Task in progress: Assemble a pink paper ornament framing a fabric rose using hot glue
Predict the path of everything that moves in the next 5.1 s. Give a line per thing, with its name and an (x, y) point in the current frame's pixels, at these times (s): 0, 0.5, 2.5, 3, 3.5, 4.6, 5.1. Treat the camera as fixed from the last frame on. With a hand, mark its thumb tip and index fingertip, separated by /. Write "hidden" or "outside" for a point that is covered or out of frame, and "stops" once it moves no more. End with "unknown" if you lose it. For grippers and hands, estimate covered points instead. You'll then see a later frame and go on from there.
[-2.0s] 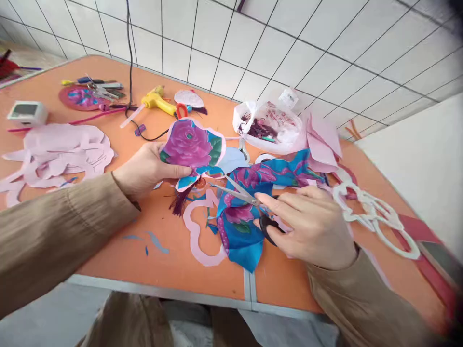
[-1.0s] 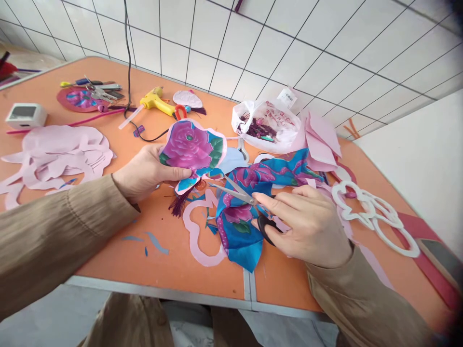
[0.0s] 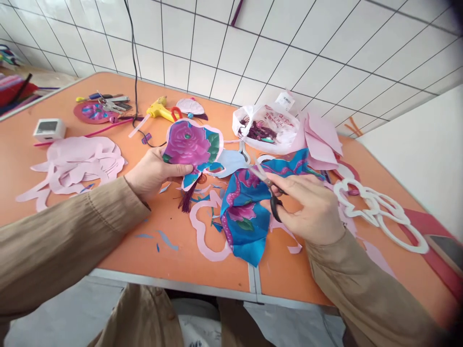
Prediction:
fabric rose ornament with tassel: (192, 147) (192, 146) (191, 159) (190, 160) (191, 157) (206, 167) (197, 165)
black-handled scissors: (268, 185) (269, 173) (303, 198) stops
pink paper flower frame: (209, 227) (209, 227) (209, 227) (220, 235) (286, 173) (214, 170) (223, 143)
left hand: (200, 170)/(194, 159) (201, 167)/(196, 161) (189, 164)/(188, 167) (190, 164)/(187, 167) (190, 163)/(191, 162) (201, 157)/(204, 165) (185, 148)/(203, 152)
right hand: (268, 192)/(261, 177) (269, 178)/(267, 161) (205, 214)/(186, 209) (209, 215)/(210, 229) (239, 148)/(244, 152) (219, 149)/(223, 146) (242, 120)/(246, 128)

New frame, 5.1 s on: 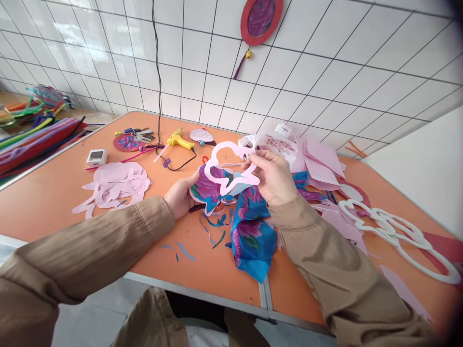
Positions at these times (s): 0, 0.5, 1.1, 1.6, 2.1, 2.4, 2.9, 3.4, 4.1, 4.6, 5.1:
fabric rose ornament with tassel: (211, 185) (210, 179) (213, 184) (215, 185) (212, 180) (210, 178) (208, 181) (211, 182) (214, 176) (214, 177) (213, 179)
pink paper flower frame: (232, 168) (211, 178) (213, 184) (219, 184) (217, 182) (212, 179) (210, 182) (212, 184) (214, 178) (214, 179) (213, 181)
left hand: (201, 171)/(215, 174) (201, 177)/(210, 181) (204, 175)/(215, 177) (205, 182)/(215, 184) (195, 169)/(209, 170) (192, 169)/(208, 169) (199, 171)/(212, 174) (203, 176)/(212, 179) (207, 177)/(205, 182) (207, 178)/(207, 180) (201, 174)/(204, 178)
right hand: (247, 152)/(251, 157) (209, 197)/(204, 204) (230, 165)/(229, 163) (230, 168)/(234, 172) (227, 169)/(234, 175) (225, 175)/(227, 176) (223, 178)/(227, 183) (223, 169)/(230, 182) (226, 169)/(226, 174) (223, 172)/(230, 179) (224, 169)/(228, 179)

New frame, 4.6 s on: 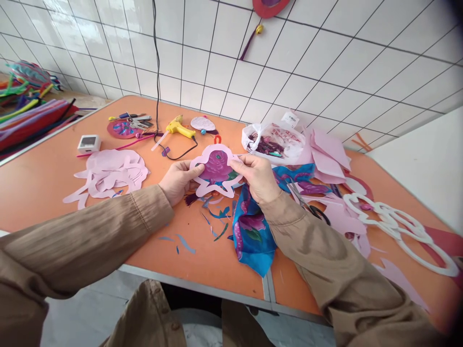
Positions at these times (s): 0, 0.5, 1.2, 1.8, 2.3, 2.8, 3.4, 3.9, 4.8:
fabric rose ornament with tassel: (216, 167) (215, 169) (213, 167) (211, 165) (211, 164) (212, 164) (211, 168) (211, 168) (242, 136)
pink paper flower frame: (216, 169) (215, 171) (214, 169) (212, 166) (211, 166) (212, 166) (212, 169) (212, 170) (241, 138)
left hand: (209, 167)/(209, 170) (202, 163)/(206, 167) (199, 161)/(202, 165) (194, 159)/(200, 164) (198, 157)/(199, 163) (196, 158)/(199, 163) (199, 159)/(202, 164) (200, 160)/(203, 166) (240, 111)/(219, 133)
right hand: (226, 162)/(233, 169) (227, 159)/(231, 169) (235, 152)/(232, 166) (229, 160)/(234, 159) (229, 159)/(230, 162) (226, 161)/(233, 171) (224, 166)/(232, 175) (229, 159)/(232, 174) (261, 117)/(264, 135)

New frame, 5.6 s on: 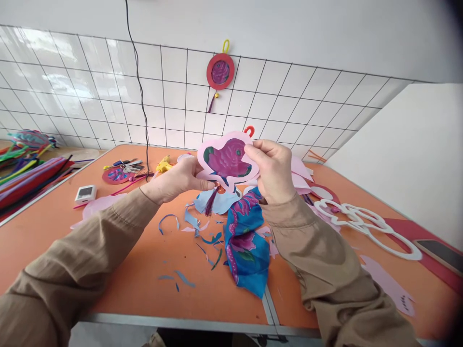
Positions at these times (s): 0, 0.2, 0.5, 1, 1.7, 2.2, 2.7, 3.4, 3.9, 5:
fabric rose ornament with tassel: (228, 159) (228, 158) (218, 169) (214, 176) (215, 179) (208, 173) stops
pink paper flower frame: (228, 160) (228, 159) (218, 170) (214, 178) (215, 181) (208, 174) stops
left hand: (223, 190)/(227, 175) (224, 183)/(227, 172) (208, 150)/(212, 167) (216, 159)/(214, 170) (216, 163)/(213, 174) (207, 157)/(201, 169) (206, 159)/(199, 171) (199, 142)/(206, 167) (209, 163)/(208, 171) (211, 159)/(209, 172)
right hand: (244, 147)/(248, 158) (243, 148)/(247, 155) (230, 155)/(234, 163) (223, 162)/(223, 168) (220, 161)/(222, 169) (216, 168)/(220, 172) (217, 166)/(222, 174) (221, 164)/(227, 175) (223, 159)/(228, 176) (218, 164)/(221, 175)

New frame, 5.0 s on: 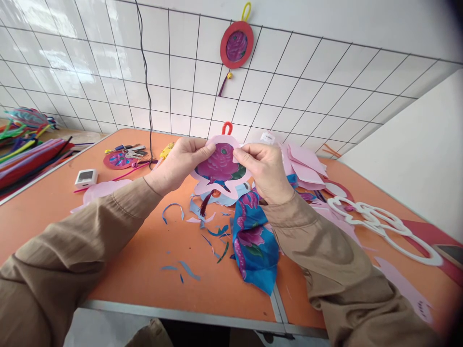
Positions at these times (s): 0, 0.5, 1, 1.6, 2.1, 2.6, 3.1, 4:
right hand: (231, 150)/(233, 163) (232, 152)/(233, 158) (231, 153)/(233, 161) (231, 154)/(235, 166) (230, 150)/(236, 165) (259, 132)/(238, 155) (233, 156)/(236, 162) (239, 151)/(243, 160)

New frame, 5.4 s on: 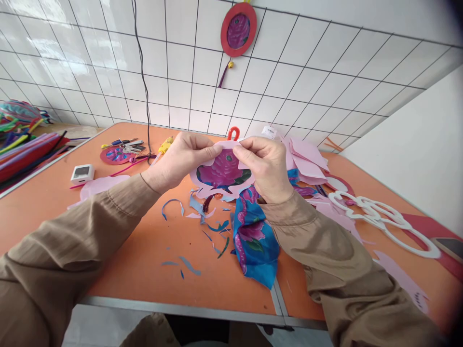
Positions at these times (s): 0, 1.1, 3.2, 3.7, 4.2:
fabric rose ornament with tassel: (224, 169) (206, 139) (197, 129) (218, 159) (214, 194)
pink paper flower frame: (224, 171) (206, 140) (198, 131) (219, 161) (214, 197)
blue floral fabric: (255, 232) (255, 232) (255, 232) (287, 182) (283, 184)
bunch of blue fabric scraps: (216, 230) (216, 230) (233, 201) hidden hidden
right hand: (232, 146)/(234, 157) (231, 147)/(219, 162) (211, 235)/(197, 224) (242, 184)/(233, 182) (242, 167)/(223, 188)

